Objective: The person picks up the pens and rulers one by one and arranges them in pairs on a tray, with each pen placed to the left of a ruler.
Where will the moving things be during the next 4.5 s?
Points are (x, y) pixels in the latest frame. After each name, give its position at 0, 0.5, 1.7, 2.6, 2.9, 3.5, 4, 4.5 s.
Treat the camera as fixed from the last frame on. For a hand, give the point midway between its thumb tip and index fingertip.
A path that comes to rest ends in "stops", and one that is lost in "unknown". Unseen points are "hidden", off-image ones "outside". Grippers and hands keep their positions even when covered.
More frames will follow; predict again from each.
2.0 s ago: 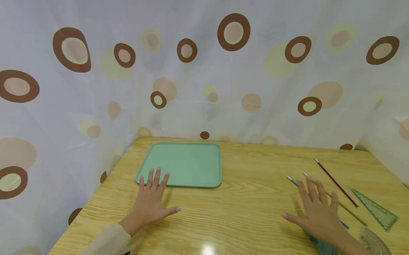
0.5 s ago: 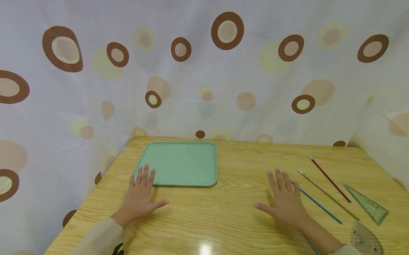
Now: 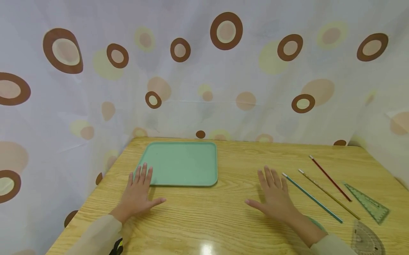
left hand: (165, 180) (161, 178) (153, 175) unknown
right hand: (255, 181) (247, 178) (235, 170) (220, 172) unknown

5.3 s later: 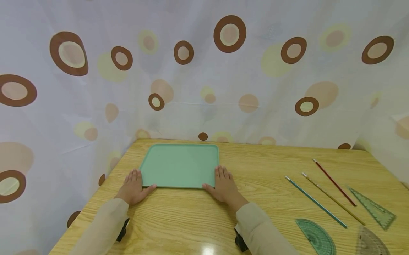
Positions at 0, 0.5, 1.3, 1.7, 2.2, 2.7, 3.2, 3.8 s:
mint green tray: (181, 166) (181, 165) (185, 167) (186, 168) (188, 168) (190, 168) (193, 169) hidden

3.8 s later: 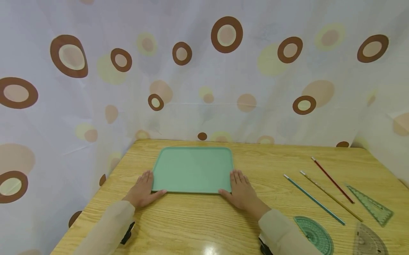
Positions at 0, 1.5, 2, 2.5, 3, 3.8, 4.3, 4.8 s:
mint green tray: hidden (200, 171) (202, 171) (205, 172) (208, 173) (211, 174) (214, 175) (216, 176)

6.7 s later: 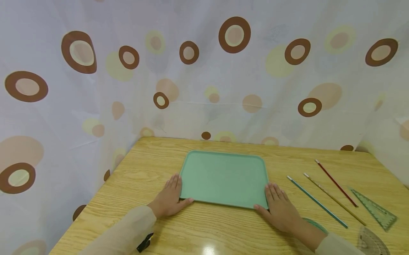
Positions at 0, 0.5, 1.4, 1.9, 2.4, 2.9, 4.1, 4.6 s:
mint green tray: (225, 178) (228, 180) (231, 183) (232, 184) (233, 185) (234, 186) (238, 191) (238, 192)

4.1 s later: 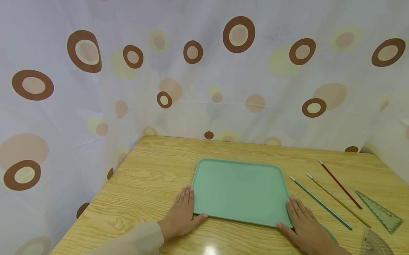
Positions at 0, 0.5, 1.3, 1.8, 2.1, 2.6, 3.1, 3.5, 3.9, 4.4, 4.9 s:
right hand: (284, 209) (284, 210) (286, 213) (286, 213) (286, 213) (286, 210) (290, 203) (300, 196) (305, 193) (308, 191) (309, 191)

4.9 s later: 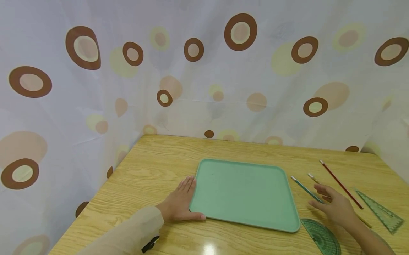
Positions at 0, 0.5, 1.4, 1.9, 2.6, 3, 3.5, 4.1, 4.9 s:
blue pencil: (320, 201) (320, 201) (319, 201) (318, 203) (317, 203) (318, 202) (316, 200) (313, 197) (303, 193)
right hand: (310, 191) (309, 189) (313, 191) (312, 191) (310, 190) (309, 189) (308, 187) (306, 184) (299, 180)

